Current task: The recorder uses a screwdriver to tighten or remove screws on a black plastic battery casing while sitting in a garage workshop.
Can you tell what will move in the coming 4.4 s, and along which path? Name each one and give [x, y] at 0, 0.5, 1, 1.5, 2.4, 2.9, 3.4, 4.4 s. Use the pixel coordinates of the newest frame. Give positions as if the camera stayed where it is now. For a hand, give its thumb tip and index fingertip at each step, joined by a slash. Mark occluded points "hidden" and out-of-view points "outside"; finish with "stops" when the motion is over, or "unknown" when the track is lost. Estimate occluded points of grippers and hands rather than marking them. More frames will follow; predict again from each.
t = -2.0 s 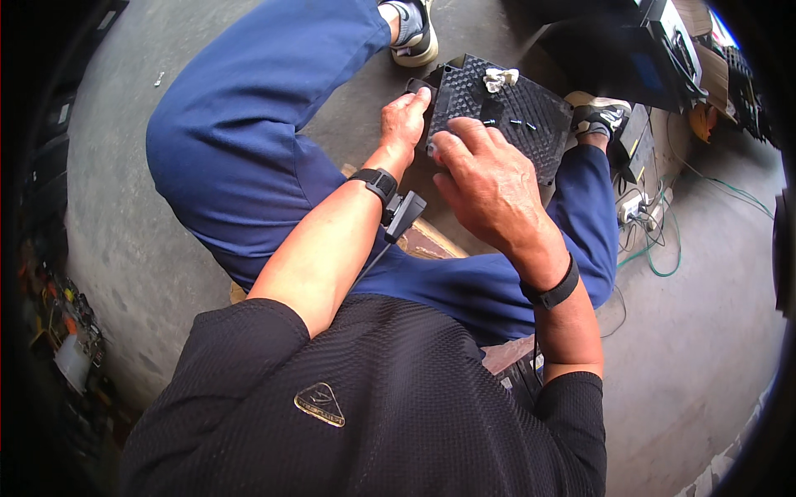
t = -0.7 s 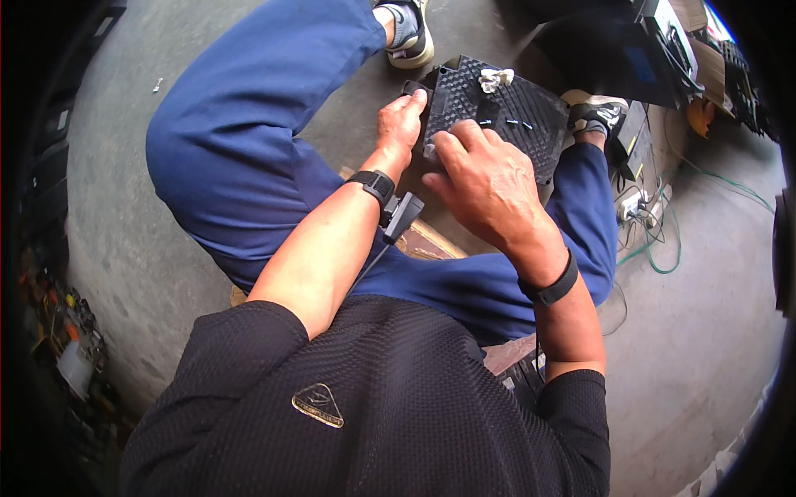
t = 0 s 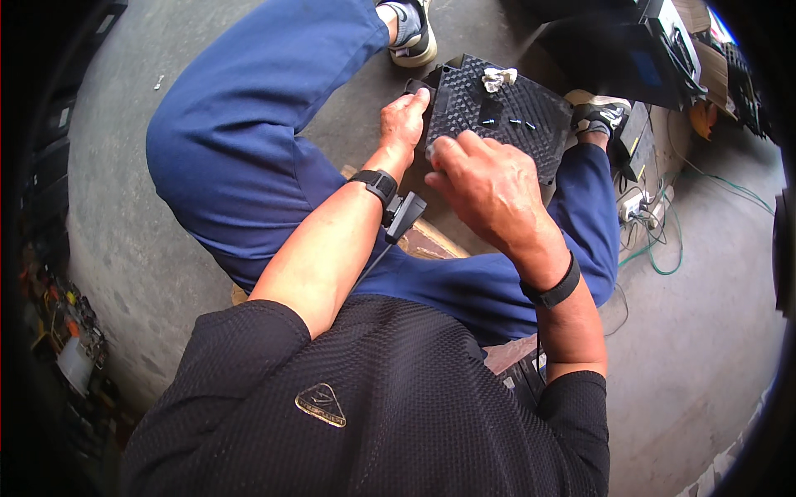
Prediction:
screwdriver with grey and red handle: [433, 153] [433, 152] [432, 154] [437, 151] [437, 152] [438, 155] [440, 152] [439, 130]
left hand: [424, 88]/[432, 104] [425, 89]/[432, 106] [424, 88]/[431, 105] [426, 87]/[432, 106] [425, 88]/[433, 104] [427, 88]/[433, 104] [429, 89]/[436, 104] [457, 148]/[456, 139]
right hand: [441, 179]/[451, 162] [438, 182]/[445, 160] [438, 178]/[450, 157] [445, 177]/[447, 149] [451, 176]/[451, 157] [443, 185]/[458, 171] [449, 179]/[465, 168] [443, 135]/[453, 117]

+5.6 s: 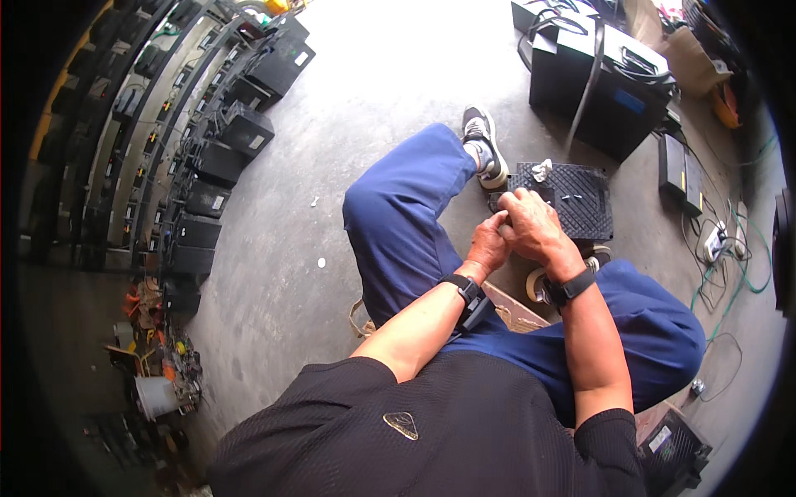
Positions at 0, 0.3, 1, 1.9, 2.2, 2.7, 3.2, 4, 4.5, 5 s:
screwdriver with grey and red handle: [506, 222] [500, 226] hidden [516, 243] [517, 241] [512, 241] [517, 242] [512, 240] [516, 244] [515, 229]
left hand: [514, 223]/[513, 217] [513, 227]/[509, 223] [523, 245]/[525, 232] [528, 251]/[528, 231] [529, 249]/[530, 231] [530, 251]/[529, 233] [530, 246]/[530, 230] [529, 249]/[530, 232] [530, 248]/[530, 232] [525, 250]/[523, 211]
right hand: [504, 222]/[507, 209] [501, 228]/[504, 215] [516, 236]/[513, 225] [521, 249]/[520, 231] [520, 246]/[513, 225] [514, 245]/[511, 226] [523, 251]/[518, 226] [511, 241]/[508, 220] [520, 248]/[514, 226] [524, 223]/[526, 193]

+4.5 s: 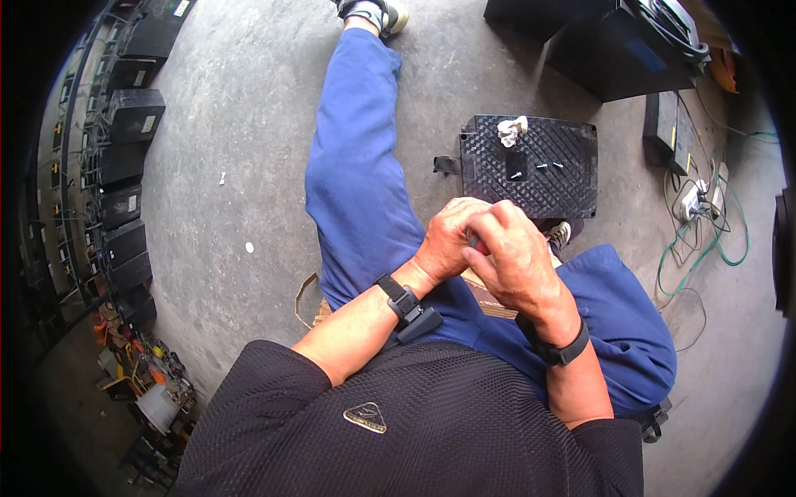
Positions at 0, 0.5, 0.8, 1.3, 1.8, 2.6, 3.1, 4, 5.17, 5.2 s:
screwdriver with grey and red handle: [476, 241] [476, 231] [474, 238] [464, 233] [453, 231] [461, 222] [459, 222] [457, 223] [471, 225] [470, 225]
left hand: [493, 238]/[494, 218] [487, 243]/[486, 197] [456, 247]/[488, 223] [460, 238]/[463, 198] [456, 237]/[462, 212] [458, 222]/[466, 204] [458, 223]/[458, 197] [458, 227]/[464, 204] [460, 229]/[471, 207] [462, 229]/[477, 208]
right hand: [482, 252]/[475, 227] [491, 233]/[496, 193] [531, 189]/[541, 168] [468, 241]/[470, 221] [461, 239]/[469, 222] [451, 235]/[473, 192] [452, 237]/[472, 191] [458, 235]/[477, 186] [466, 237]/[481, 190] [467, 237]/[484, 191]

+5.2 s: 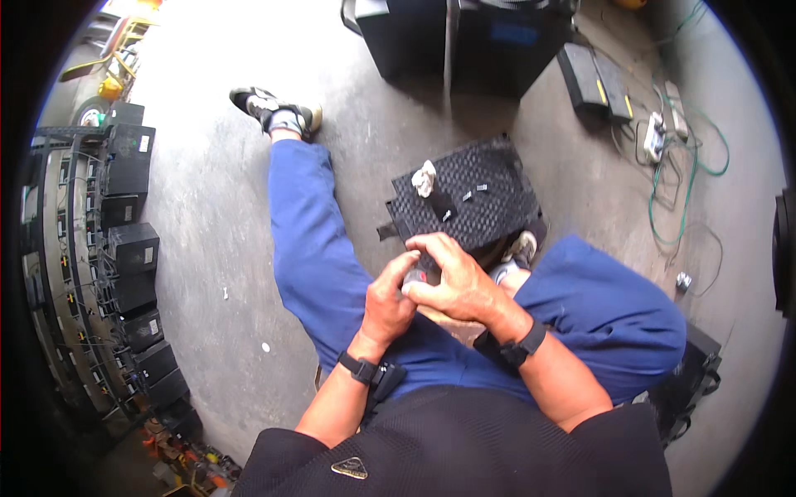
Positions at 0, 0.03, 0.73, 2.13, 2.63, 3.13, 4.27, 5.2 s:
screwdriver with grey and red handle: [417, 277] [415, 278] [422, 273] [430, 268] [425, 270] [424, 277] [428, 281] [530, 195]
left hand: [413, 283]/[415, 260] [415, 283]/[419, 260] [429, 276]/[422, 264] [435, 280]/[423, 264] [424, 273]/[418, 253] [431, 275]/[422, 260] [389, 246]/[383, 231] [395, 254]/[391, 244]
right hand: [409, 291]/[410, 245] [410, 290]/[412, 245] [417, 285]/[415, 245] [414, 278]/[416, 246] [414, 282]/[415, 247] [416, 286]/[417, 250] [443, 294]/[436, 263] [556, 200]/[567, 185]

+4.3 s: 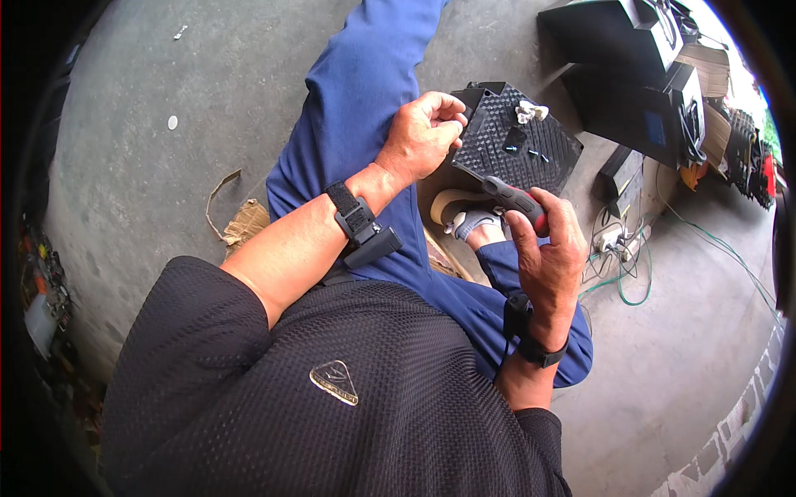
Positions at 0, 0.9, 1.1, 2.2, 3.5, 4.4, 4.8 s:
screwdriver with grey and red handle: [507, 196] [586, 208] [583, 205] [581, 202] [585, 209] [590, 207] [604, 221]
left hand: [458, 125]/[463, 109] [446, 134]/[446, 122] [443, 135]/[443, 124] [509, 137]/[512, 132] [502, 111]/[514, 87] [465, 105]/[489, 70] [570, 104]/[596, 71]
right hand: [510, 217]/[533, 193] [601, 230]/[603, 226] [596, 227]/[598, 223] [587, 218]/[592, 217] [586, 220]/[598, 219] [588, 218]/[602, 217] [606, 225]/[619, 221]

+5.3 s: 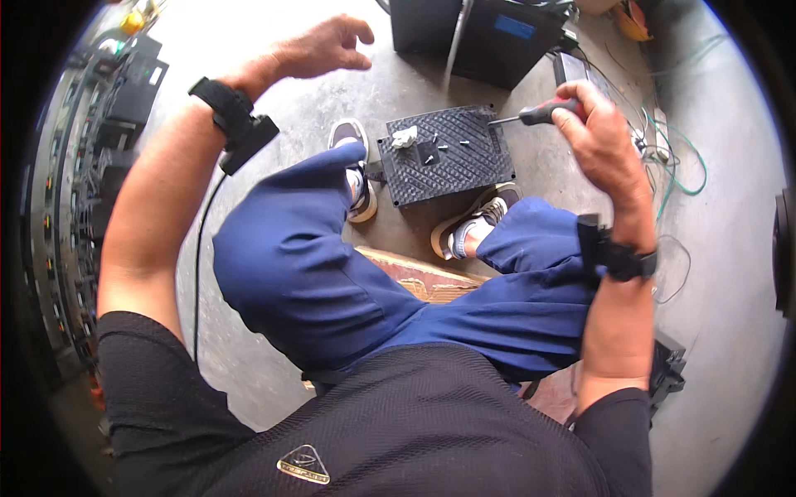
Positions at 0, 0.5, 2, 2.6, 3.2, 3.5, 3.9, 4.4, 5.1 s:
screwdriver with grey and red handle: [537, 114] [511, 97] [479, 83] [495, 76] [511, 96] [510, 97] [510, 88] [510, 75] [444, 67]
black plastic battery casing: [445, 154] [445, 154] [440, 162] [435, 142] stops
worn brown cardboard seat pad: [429, 290] [429, 290] [429, 290] [429, 290] [429, 290] [428, 293] [435, 286] [423, 245] [421, 233]
left hand: [369, 64]/[367, 45] [421, 121]/[421, 109] [379, 192]/[362, 189] [375, 146]/[354, 148] [293, 153]/[289, 156] [297, 238]/[295, 245] [314, 247]/[312, 254] [305, 242]/[304, 246] outside
right hand: [555, 111]/[557, 97] [524, 72]/[517, 74] [494, 66]/[487, 64] [514, 62]/[507, 59] [550, 74]/[545, 72] [538, 65]/[532, 61] [529, 65]/[521, 64] [536, 52]/[527, 49] [449, 55]/[443, 46]

